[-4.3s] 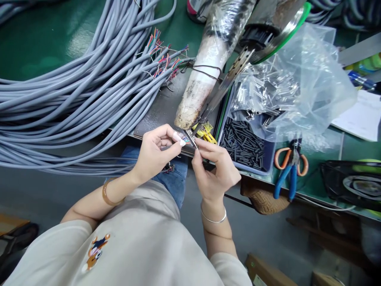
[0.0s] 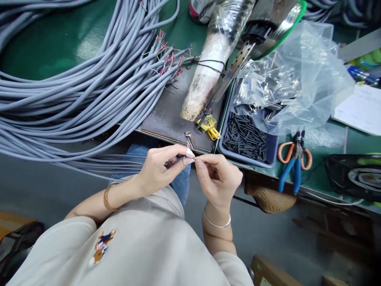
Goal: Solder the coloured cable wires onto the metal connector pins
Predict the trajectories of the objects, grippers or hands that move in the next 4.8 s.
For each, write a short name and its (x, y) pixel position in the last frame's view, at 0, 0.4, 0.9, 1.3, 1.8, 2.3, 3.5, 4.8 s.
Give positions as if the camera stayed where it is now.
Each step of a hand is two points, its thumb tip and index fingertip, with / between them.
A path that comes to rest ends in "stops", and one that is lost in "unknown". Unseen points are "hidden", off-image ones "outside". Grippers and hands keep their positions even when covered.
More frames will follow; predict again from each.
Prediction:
grey cable with metal connector: (188, 151) (192, 149) (190, 140) (190, 137) (192, 130) (192, 135) (192, 129) (192, 141)
thin silver solder wire: (221, 135) (224, 124) (229, 138) (222, 123) (223, 117) (226, 118) (223, 116) (232, 134)
left hand: (193, 160)/(193, 160) (197, 162)/(191, 162) (194, 149)/(183, 145) (193, 145)/(185, 143) (201, 134)/(186, 136) (202, 140)/(185, 140) (193, 133)/(189, 136) (187, 154)/(200, 144)
right hand: (193, 159)/(192, 163) (199, 149)/(195, 139) (242, 160)/(267, 152) (197, 147)/(198, 149) (201, 140)/(203, 140) (203, 143)/(207, 145) (199, 140)/(201, 145) (210, 163)/(206, 160)

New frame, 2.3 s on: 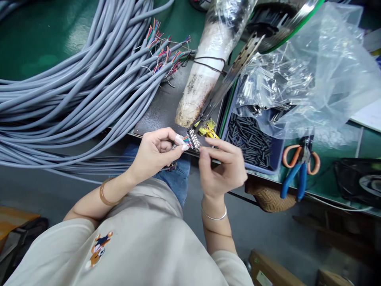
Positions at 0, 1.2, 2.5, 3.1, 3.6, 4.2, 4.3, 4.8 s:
grey cable with metal connector: (188, 142) (188, 135) (188, 147) (191, 166) (185, 154) (189, 151) stops
thin silver solder wire: (225, 123) (223, 121) (232, 143) (258, 124) (262, 120) (228, 133) (228, 132) (226, 138)
small black heat-shrink sleeve: hidden hidden hidden hidden hidden (200, 156) (200, 156) (194, 163)
left hand: (197, 149)/(180, 147) (188, 139)/(184, 142) (183, 162)/(196, 150) (186, 177)/(186, 166) (184, 163)/(179, 158) (192, 161)/(181, 157) (193, 162)/(182, 156) (190, 160)/(181, 155)
right hand: (200, 150)/(203, 154) (195, 146)/(197, 153) (206, 174)/(203, 169) (246, 144)/(244, 154) (250, 136)/(253, 141) (206, 154)/(199, 157) (207, 155)/(199, 158) (194, 160)/(193, 169)

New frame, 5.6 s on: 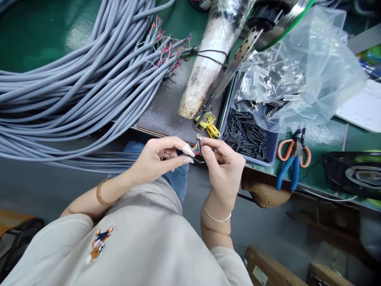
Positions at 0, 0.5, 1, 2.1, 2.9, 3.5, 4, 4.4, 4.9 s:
grey cable with metal connector: (195, 149) (190, 145) (186, 141) (192, 126) (191, 125) (190, 125) (188, 129) (190, 127) (192, 124)
thin silver solder wire: (226, 121) (225, 126) (235, 139) (227, 112) (225, 108) (226, 109) (240, 127) (225, 108) (226, 107)
left hand: (195, 161)/(192, 159) (192, 154)/(181, 150) (188, 149)/(178, 146) (197, 130)/(183, 131) (198, 129)/(183, 130) (196, 129)/(180, 130) (195, 133)/(177, 133) (195, 131)/(179, 129) (197, 130)/(182, 128)
right hand: (202, 145)/(196, 140) (196, 152)/(195, 147) (210, 153)/(217, 142) (199, 136)/(202, 140) (197, 134)/(198, 139) (196, 133)/(196, 137) (234, 150)/(244, 135) (197, 138)/(200, 139) (197, 133)/(200, 133)

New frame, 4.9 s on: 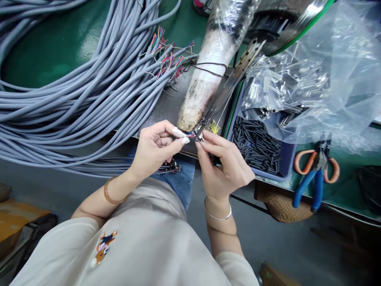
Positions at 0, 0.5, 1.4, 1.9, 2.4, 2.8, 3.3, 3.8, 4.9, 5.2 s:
grey cable with metal connector: (190, 136) (189, 138) (186, 164) hidden hidden hidden hidden hidden hidden hidden
grey cable with bare coloured wires: hidden hidden hidden (158, 89) (145, 124) (170, 174) (189, 157) (186, 156) (188, 159) (188, 160)
thin silver solder wire: (227, 119) (226, 119) (237, 148) (234, 143) (232, 139) (230, 136) (230, 138) (237, 148) (231, 137) (233, 137)
left hand: (195, 143)/(180, 140) (193, 143)/(180, 142) (185, 171)/(183, 172) (157, 111)/(159, 106) (145, 138)/(137, 133) (164, 190)/(161, 179) (201, 163)/(189, 163) (190, 162)/(188, 154) (195, 168)/(189, 164) (189, 166)/(190, 163)
right hand: (197, 145)/(198, 146) (196, 145)/(196, 148) (244, 198)/(231, 200) unknown

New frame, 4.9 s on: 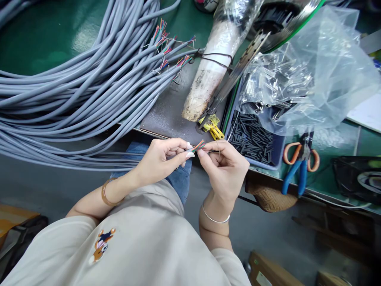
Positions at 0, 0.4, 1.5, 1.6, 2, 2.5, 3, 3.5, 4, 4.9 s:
grey cable with bare coloured wires: (192, 149) (191, 151) (190, 149) (190, 148) (190, 150) (180, 148) (179, 150) (180, 150) (179, 151) (184, 156)
thin silver solder wire: (233, 127) (235, 127) (230, 127) (230, 126) (229, 128) (229, 133) (228, 128) (229, 129) (224, 132) (229, 127)
left hand: (200, 157)/(192, 155) (192, 156)/(192, 154) (201, 150)/(188, 154) (201, 151)/(188, 154) (200, 157)/(188, 152) (188, 142)/(182, 154) (186, 147)/(180, 157) (186, 147)/(181, 158) (185, 147)/(181, 158) (189, 153)/(185, 164)
right hand: (198, 149)/(198, 151) (199, 151)/(199, 154) (198, 147)/(196, 149) (198, 147)/(196, 149) (195, 150)/(198, 149) (212, 156)/(203, 152) (200, 149)/(199, 136) (197, 151)/(194, 142) (195, 156)/(191, 147) (193, 150)/(193, 152)

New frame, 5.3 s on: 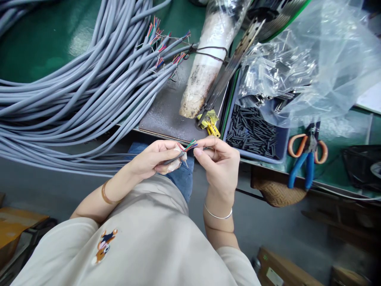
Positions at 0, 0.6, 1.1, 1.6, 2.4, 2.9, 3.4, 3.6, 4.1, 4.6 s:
grey cable with bare coloured wires: (183, 153) (182, 154) (184, 150) (184, 153) (185, 148) (182, 146) (191, 160) (210, 229) (172, 146) (172, 144)
thin silver solder wire: (228, 122) (228, 121) (226, 122) (226, 122) (227, 122) (240, 129) (274, 144) (259, 133) hidden hidden
left hand: (185, 149)/(184, 161) (186, 150)/(183, 163) (192, 158)/(184, 150) (194, 165)/(186, 152) (203, 157)/(188, 150) (200, 154)/(184, 148) (202, 170)/(196, 171) (210, 234)/(205, 243) (183, 150)/(173, 146) (182, 150)/(173, 146)
right hand: (191, 148)/(189, 147) (191, 148)/(191, 150) (195, 149)/(193, 152) (193, 148)/(194, 154) (200, 148)/(195, 144) (217, 152)/(216, 144) (213, 163)/(217, 164) (244, 151)/(253, 158) (280, 105)/(276, 103) (275, 109)/(275, 112)

